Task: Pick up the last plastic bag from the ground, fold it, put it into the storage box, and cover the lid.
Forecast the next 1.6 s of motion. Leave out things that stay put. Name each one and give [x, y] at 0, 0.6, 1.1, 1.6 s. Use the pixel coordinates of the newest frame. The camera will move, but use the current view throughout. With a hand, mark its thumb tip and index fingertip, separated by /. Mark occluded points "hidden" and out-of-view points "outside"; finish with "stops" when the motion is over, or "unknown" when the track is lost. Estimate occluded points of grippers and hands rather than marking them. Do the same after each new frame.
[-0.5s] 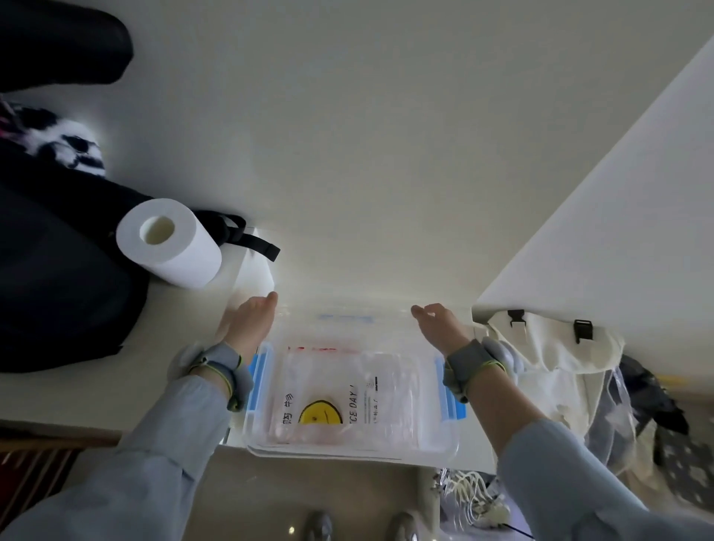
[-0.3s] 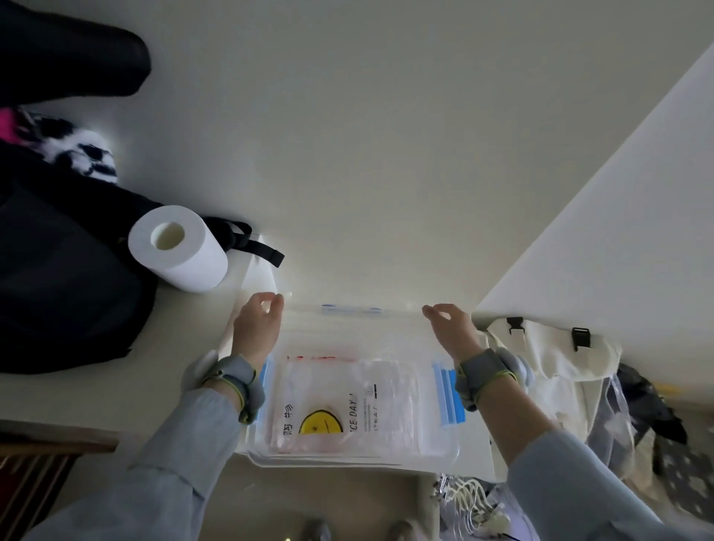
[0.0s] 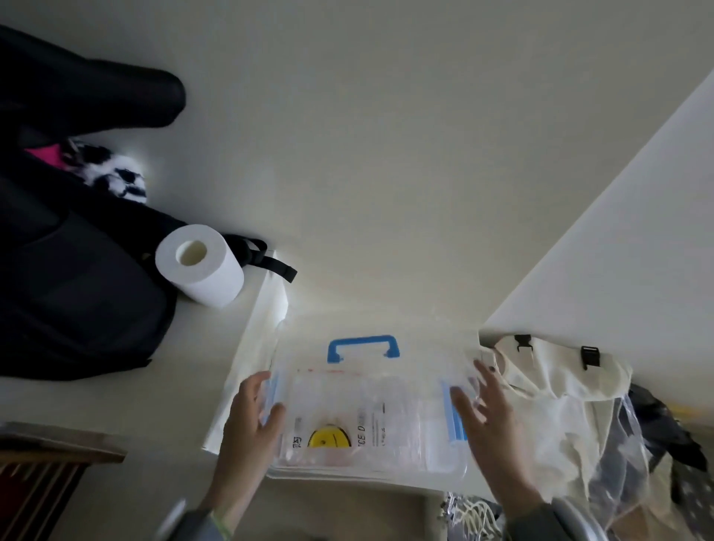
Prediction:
clear lid with blue handle: [366, 366] [363, 406] [377, 374] [374, 365]
clear storage box with blue latches: [365, 425] [362, 424] [376, 388] [374, 378]
left hand: [291, 397]/[282, 372] [280, 424]/[270, 401] [303, 401]/[278, 369] [297, 373]/[281, 354]
right hand: [448, 390]/[467, 358] [430, 418]/[450, 386] [452, 395]/[495, 368] [455, 383]/[465, 363]

